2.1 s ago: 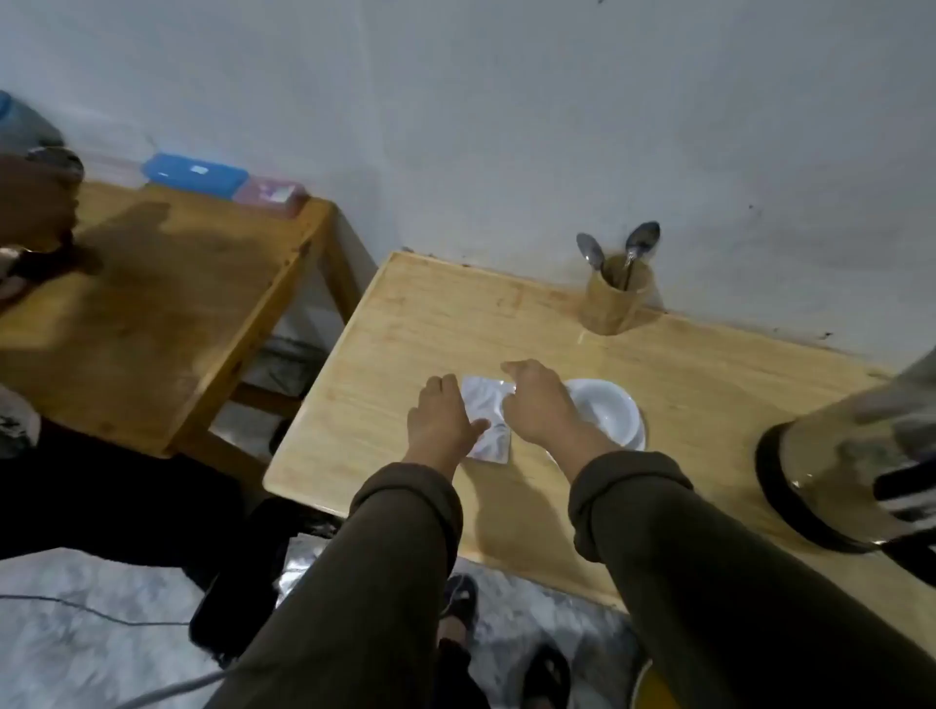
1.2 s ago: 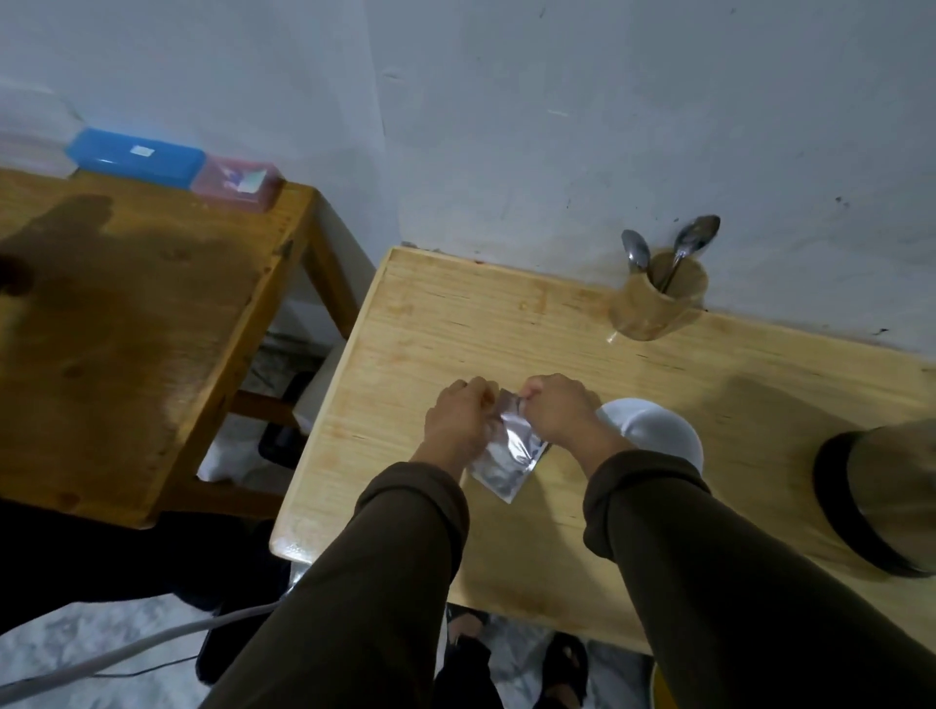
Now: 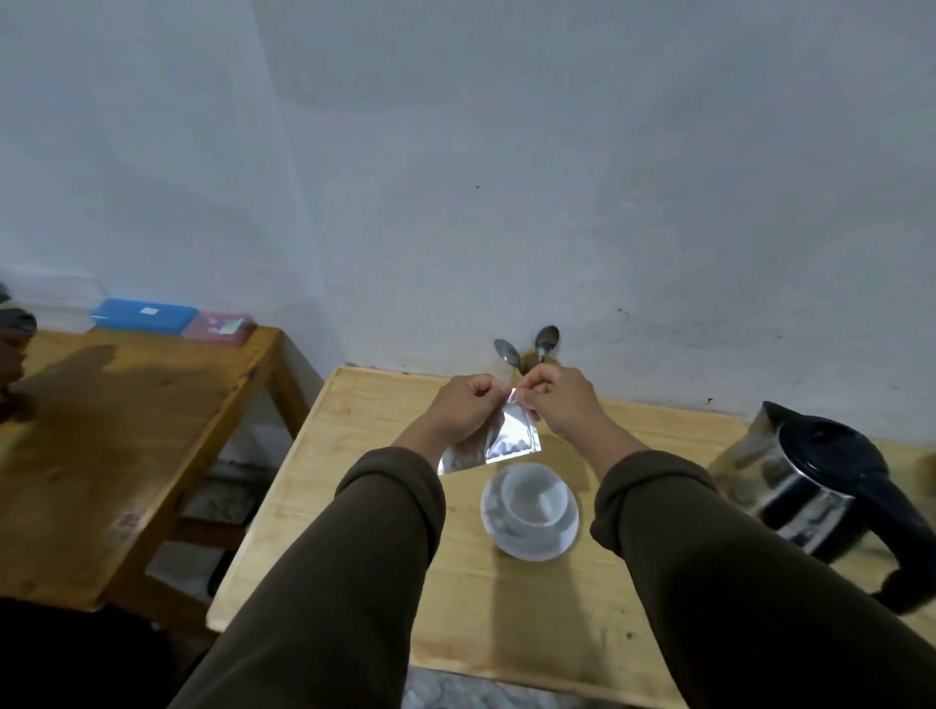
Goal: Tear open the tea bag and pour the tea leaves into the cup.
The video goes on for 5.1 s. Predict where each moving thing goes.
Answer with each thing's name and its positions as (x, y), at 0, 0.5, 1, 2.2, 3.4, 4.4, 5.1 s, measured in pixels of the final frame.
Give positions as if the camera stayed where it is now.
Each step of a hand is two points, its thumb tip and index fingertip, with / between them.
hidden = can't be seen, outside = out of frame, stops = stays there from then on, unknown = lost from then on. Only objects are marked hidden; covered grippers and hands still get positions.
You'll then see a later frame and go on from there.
silver foil tea sachet: (494, 433) (513, 430) (503, 417) (515, 481) (529, 494) (530, 469) (523, 469)
left hand: (503, 385)/(506, 400) (520, 382)/(520, 401) (494, 369)/(506, 387) (498, 442)/(500, 451) (519, 483)/(514, 495) (517, 480)/(517, 482) (526, 482)/(522, 476)
right hand: (515, 395)/(518, 392) (537, 385)/(538, 386) (521, 395)/(523, 398) (553, 465)/(556, 473) (559, 502)/(556, 498) (559, 485)/(564, 496) (547, 482)/(560, 492)

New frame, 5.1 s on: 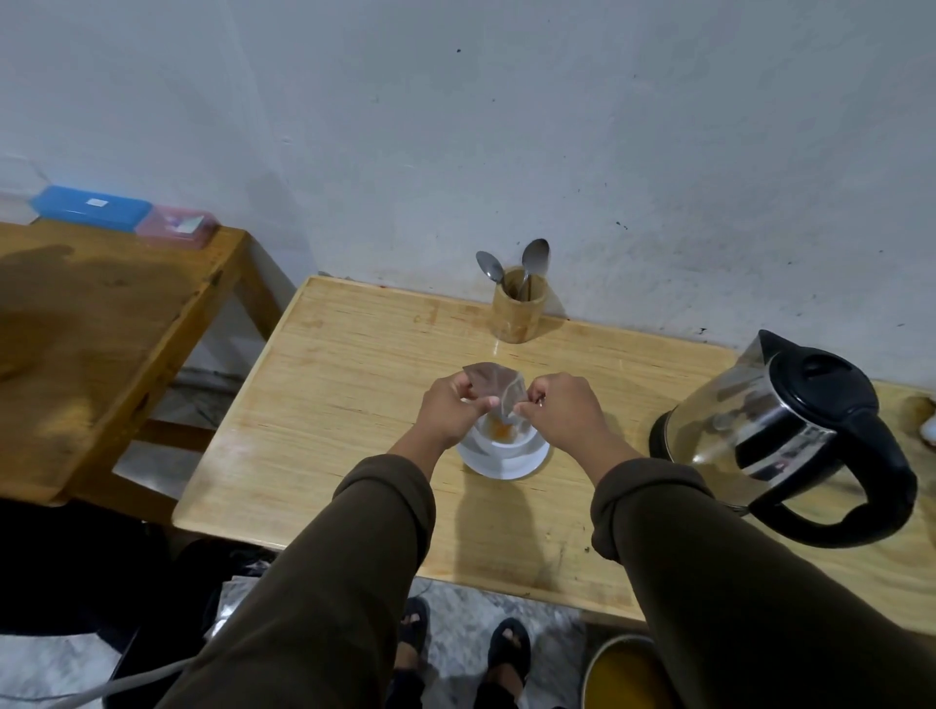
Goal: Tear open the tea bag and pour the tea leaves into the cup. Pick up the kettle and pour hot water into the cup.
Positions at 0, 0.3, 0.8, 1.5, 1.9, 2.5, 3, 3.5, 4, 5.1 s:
silver foil tea sachet: (494, 390) (496, 393) (498, 390) (498, 391) (508, 410) (436, 394) (398, 423) stops
steel electric kettle with black handle: (772, 431) (772, 431) (772, 431) (772, 431) (772, 431) (772, 431) (772, 431) (772, 431) (772, 431) (718, 404)
left hand: (496, 403)/(493, 397) (495, 402)/(487, 401) (499, 401)/(488, 397) (495, 402)/(488, 397) (491, 420)/(495, 415) (404, 411)/(409, 403) (365, 435)/(374, 421) (376, 432)/(382, 421) (471, 467)/(462, 459) (519, 474)/(484, 453)
right hand: (519, 405)/(531, 415) (517, 407)/(530, 415) (518, 401)/(525, 409) (529, 414)/(529, 380) (524, 399)/(533, 435) (440, 409)/(448, 416) (408, 447)/(412, 448) (419, 431)/(418, 428) (626, 409)/(619, 383) (852, 456)/(862, 435)

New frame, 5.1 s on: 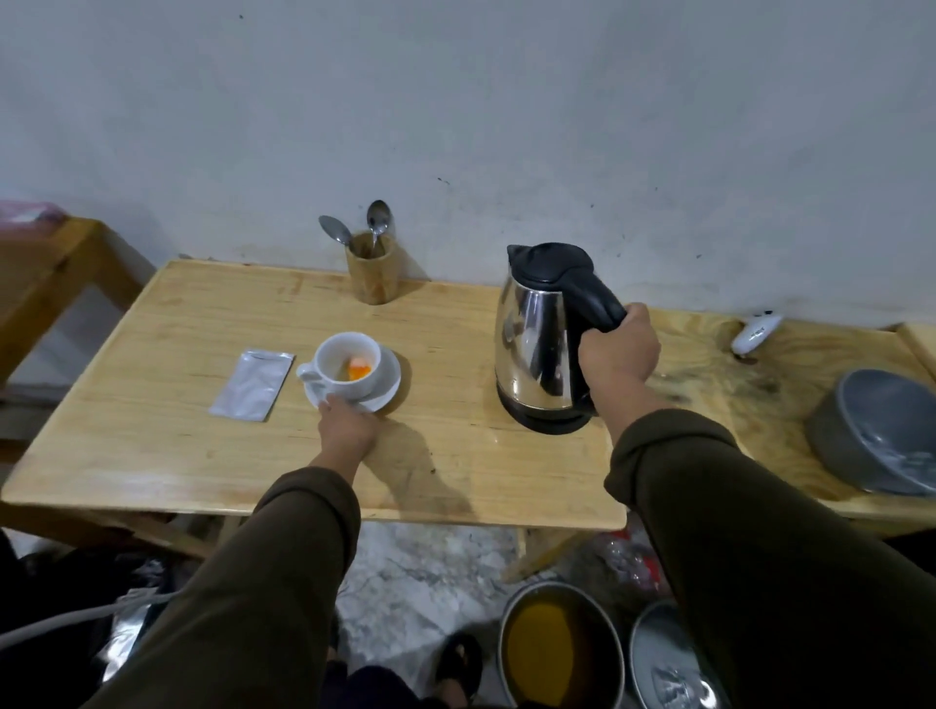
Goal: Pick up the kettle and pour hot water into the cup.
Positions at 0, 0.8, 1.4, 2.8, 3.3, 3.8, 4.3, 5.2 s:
steel electric kettle with black handle: (550, 333) (476, 340) (459, 344) (460, 345) (462, 341) (456, 343) (458, 347) (528, 321)
left hand: (362, 408)/(334, 396) (356, 381)/(297, 359) (353, 380)/(297, 357) (356, 381)/(299, 357) (354, 382)/(298, 356) (355, 380)/(298, 357) (355, 382)/(295, 358) (365, 428)/(349, 418)
right hand: (602, 336)/(610, 318) (477, 271)/(470, 256) (426, 262)/(415, 251) (419, 259)/(413, 246) (422, 255)/(415, 242) (416, 256)/(411, 244) (431, 267)/(422, 254) (588, 307)/(596, 284)

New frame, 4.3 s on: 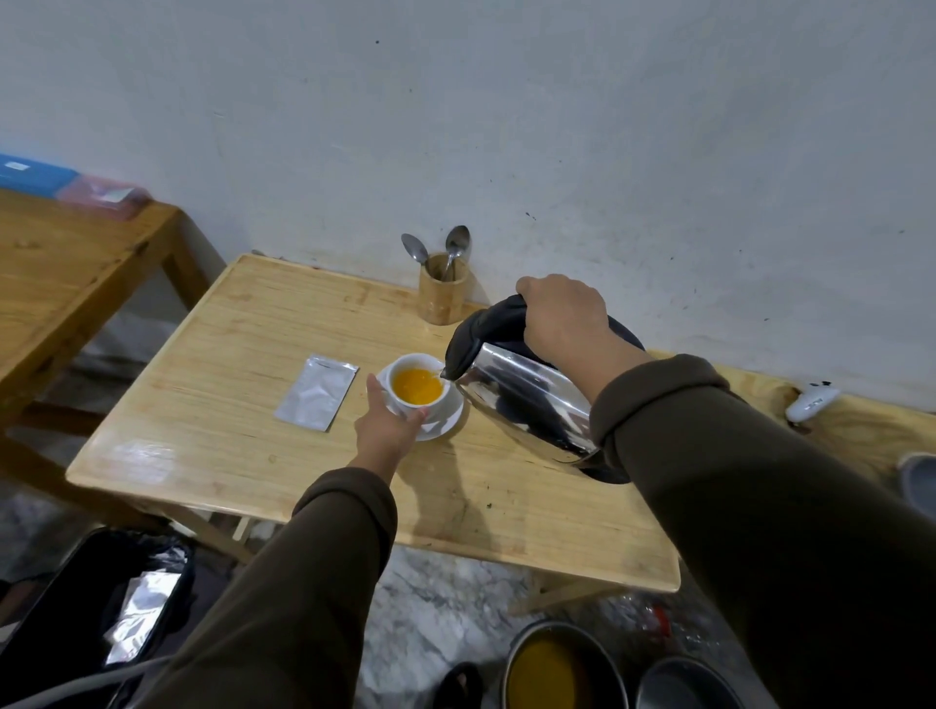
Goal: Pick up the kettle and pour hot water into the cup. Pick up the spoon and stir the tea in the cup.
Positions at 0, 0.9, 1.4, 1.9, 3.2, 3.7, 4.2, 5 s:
steel electric kettle with black handle: (532, 386) (610, 371) (651, 393) (637, 392) stops
metal spoon: (427, 268) (427, 268) (427, 268) (427, 268) (427, 268) (427, 268) (428, 263) (438, 237)
left hand: (428, 407)/(369, 374) (431, 454)/(412, 441) (444, 459)/(411, 435) (446, 457)/(410, 434) (393, 429)/(363, 371) (376, 387)/(377, 382) stops
right hand: (536, 310)/(526, 296) (690, 372)/(699, 350) (712, 435)/(729, 424) (689, 440)/(706, 424) (481, 366)/(494, 355) (441, 266)/(440, 273) (434, 265)/(435, 268) (439, 239)/(437, 239)

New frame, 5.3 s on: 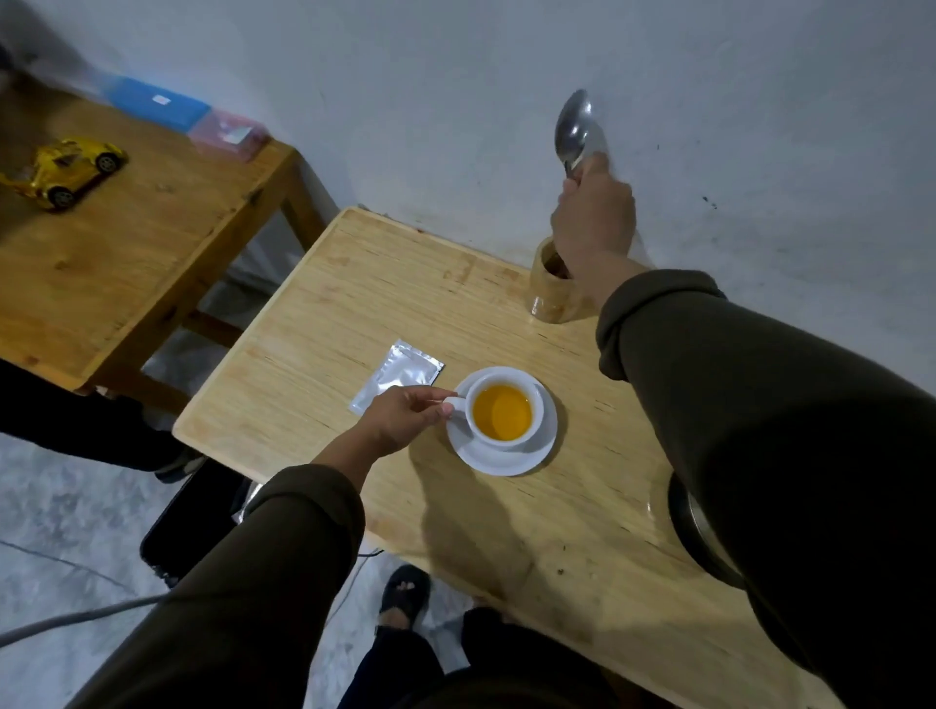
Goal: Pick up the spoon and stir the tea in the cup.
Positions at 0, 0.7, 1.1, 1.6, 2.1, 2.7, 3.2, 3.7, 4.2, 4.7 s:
metal spoon: (576, 175) (526, 380) (520, 401) (520, 409) (514, 408) (520, 414) (503, 416) (510, 405) (519, 407) (513, 415)
right hand: (575, 179)/(582, 171) (529, 384)/(512, 362) (525, 388)/(524, 410) (539, 391)/(531, 404) (524, 395)/(517, 390) (529, 397)/(522, 403) (517, 401)/(506, 414) (519, 392)/(510, 396) (529, 390)/(525, 397) (526, 395)/(519, 408)

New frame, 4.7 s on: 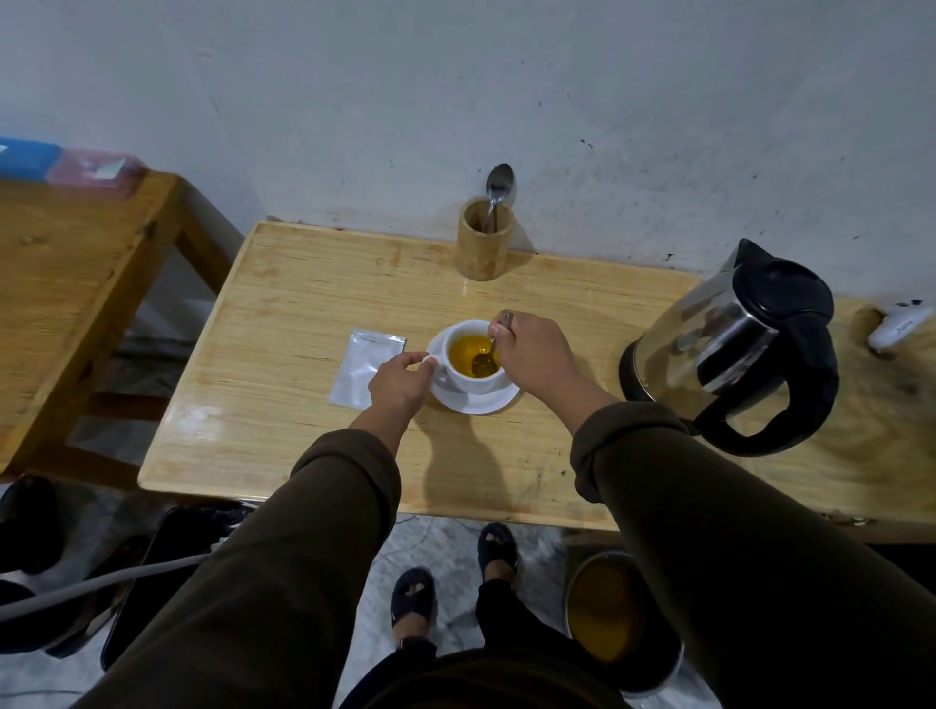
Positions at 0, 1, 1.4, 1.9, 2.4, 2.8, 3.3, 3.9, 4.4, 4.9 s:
metal spoon: (494, 342) (484, 337) (491, 331) (491, 337) (491, 340) (483, 336) (484, 366) (514, 413) (549, 395) (549, 402)
right hand: (498, 323)/(494, 340) (486, 323)/(476, 335) (494, 316)/(488, 325) (492, 315)/(490, 325) (491, 320)/(490, 340) (482, 324)/(473, 329) (478, 366)/(482, 370) (517, 442)/(516, 427) (553, 420)/(547, 416) (553, 422)/(549, 421)

